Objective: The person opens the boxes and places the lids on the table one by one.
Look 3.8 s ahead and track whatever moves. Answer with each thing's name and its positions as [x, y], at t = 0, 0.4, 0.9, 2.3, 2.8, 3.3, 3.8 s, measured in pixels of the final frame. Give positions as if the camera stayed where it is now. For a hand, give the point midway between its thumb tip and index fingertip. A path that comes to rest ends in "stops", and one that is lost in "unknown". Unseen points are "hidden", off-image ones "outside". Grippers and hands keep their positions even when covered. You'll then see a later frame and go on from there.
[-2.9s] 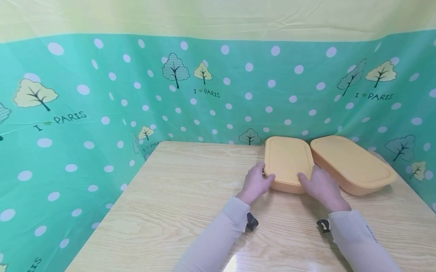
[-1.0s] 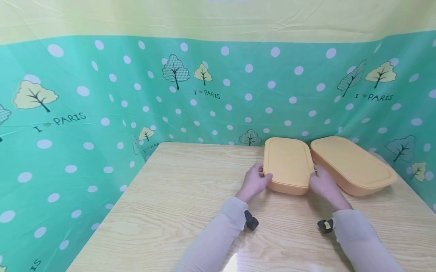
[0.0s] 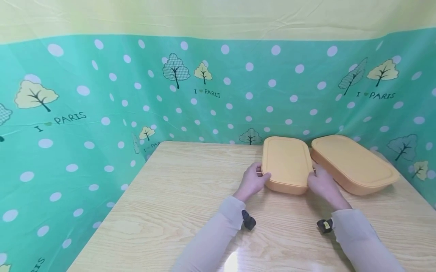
smaller orange plastic box: [287, 190] [285, 190] [284, 190] [276, 190] [274, 189] [271, 189] [268, 189]
smaller orange box lid: [287, 161] [285, 162] [284, 162] [277, 162] [274, 162] [271, 162] [268, 161]
left hand: [266, 170] [265, 171] [263, 172] [256, 173] [253, 173] [250, 172] [247, 172]
right hand: [312, 165] [310, 166] [309, 167] [302, 168] [300, 167] [297, 167] [293, 167]

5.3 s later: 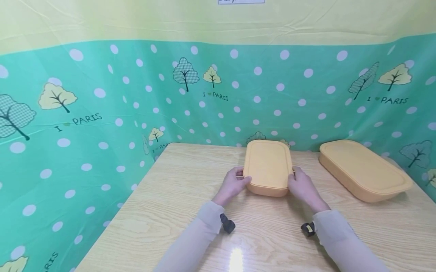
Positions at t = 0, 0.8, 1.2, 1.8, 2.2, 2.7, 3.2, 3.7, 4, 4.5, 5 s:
smaller orange plastic box: [268, 192] [266, 192] [266, 192] [262, 191] [260, 190] [258, 190] [255, 190] [253, 190] [252, 190] [249, 189] [247, 189]
smaller orange box lid: [268, 164] [266, 164] [266, 163] [262, 163] [261, 163] [259, 162] [256, 162] [254, 162] [252, 162] [250, 162] [248, 161]
left hand: [246, 175] [244, 174] [244, 174] [241, 174] [239, 174] [237, 174] [234, 174] [232, 174] [231, 174] [228, 174] [225, 174]
right hand: [293, 170] [290, 169] [290, 169] [286, 169] [284, 168] [283, 168] [280, 168] [278, 168] [276, 168] [273, 168] [270, 167]

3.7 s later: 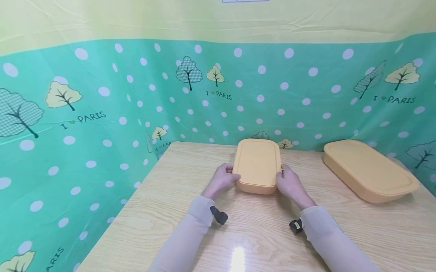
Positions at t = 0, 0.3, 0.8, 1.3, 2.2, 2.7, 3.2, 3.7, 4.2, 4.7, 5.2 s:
smaller orange plastic box: [256, 190] [255, 189] [252, 189] [249, 189] [245, 188] stops
smaller orange box lid: [257, 162] [255, 161] [253, 161] [251, 161] [247, 161] stops
left hand: [235, 173] [233, 174] [231, 173] [228, 173] [224, 171] [223, 168] stops
right hand: [281, 168] [279, 168] [276, 168] [274, 167] [268, 166] [265, 168] stops

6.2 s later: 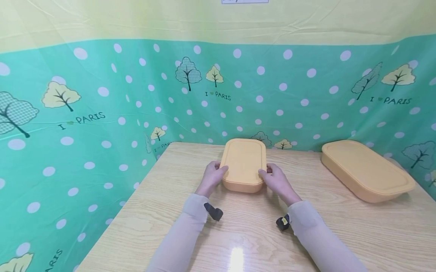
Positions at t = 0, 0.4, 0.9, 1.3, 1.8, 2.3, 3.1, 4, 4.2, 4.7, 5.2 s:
left hand: [222, 166] [222, 165] [222, 165] [222, 164] [222, 165] [222, 164] [222, 164] [227, 166] [228, 167] [232, 168] [239, 171]

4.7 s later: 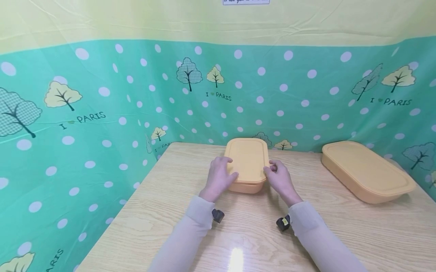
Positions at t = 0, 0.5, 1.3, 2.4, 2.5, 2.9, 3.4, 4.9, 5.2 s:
left hand: [232, 168] [239, 171] [244, 180] [247, 182] [248, 182] [248, 183] [247, 182] [241, 177] [241, 177]

